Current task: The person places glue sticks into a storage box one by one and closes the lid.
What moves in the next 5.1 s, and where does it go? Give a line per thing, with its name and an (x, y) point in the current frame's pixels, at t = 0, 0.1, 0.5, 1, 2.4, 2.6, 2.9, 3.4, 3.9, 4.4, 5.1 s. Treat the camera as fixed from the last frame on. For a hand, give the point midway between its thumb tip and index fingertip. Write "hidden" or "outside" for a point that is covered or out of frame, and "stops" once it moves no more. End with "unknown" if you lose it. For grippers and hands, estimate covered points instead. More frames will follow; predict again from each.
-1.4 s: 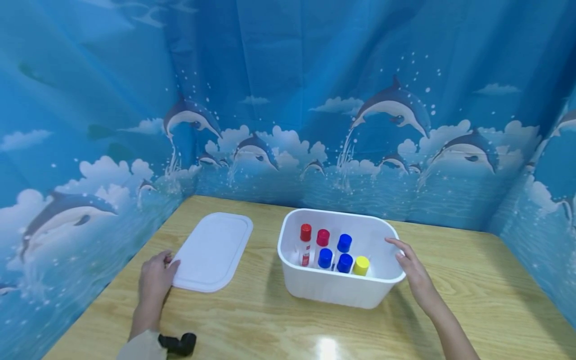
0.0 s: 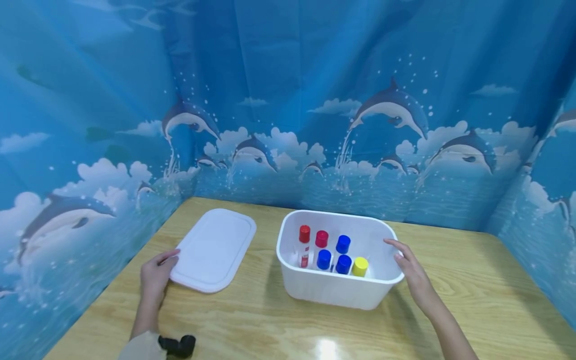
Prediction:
white plastic lid: (213, 250) (213, 251) (212, 249) (210, 237) (234, 211) (240, 211) (251, 212) (271, 216) (296, 223) (313, 231) (323, 233)
left hand: (173, 254) (173, 252) (172, 245) (169, 234) (186, 201) (191, 199) (202, 199) (221, 196) (245, 198) (263, 202) (271, 203)
right hand: (390, 247) (391, 247) (391, 248) (391, 247) (390, 248) (390, 248) (392, 246) (385, 216) (362, 197) (357, 196) (366, 197)

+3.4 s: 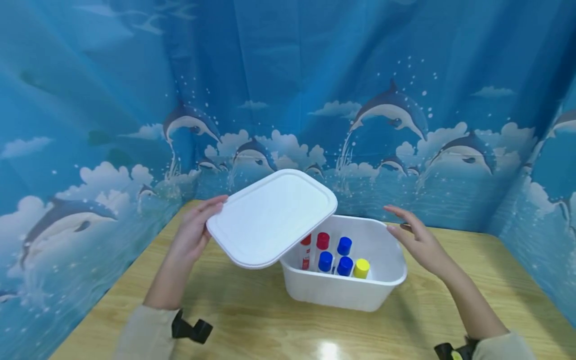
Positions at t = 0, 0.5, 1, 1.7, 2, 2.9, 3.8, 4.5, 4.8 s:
white plastic lid: (272, 218) (297, 224) (314, 233) (324, 235) (332, 228) (342, 226) (340, 241) stops
left hand: (222, 199) (246, 200) (264, 204) (272, 205) (275, 202) (278, 214) (282, 227) stops
right hand: (386, 217) (362, 199) (358, 197) (367, 199) (381, 197) (398, 216) (392, 241) stops

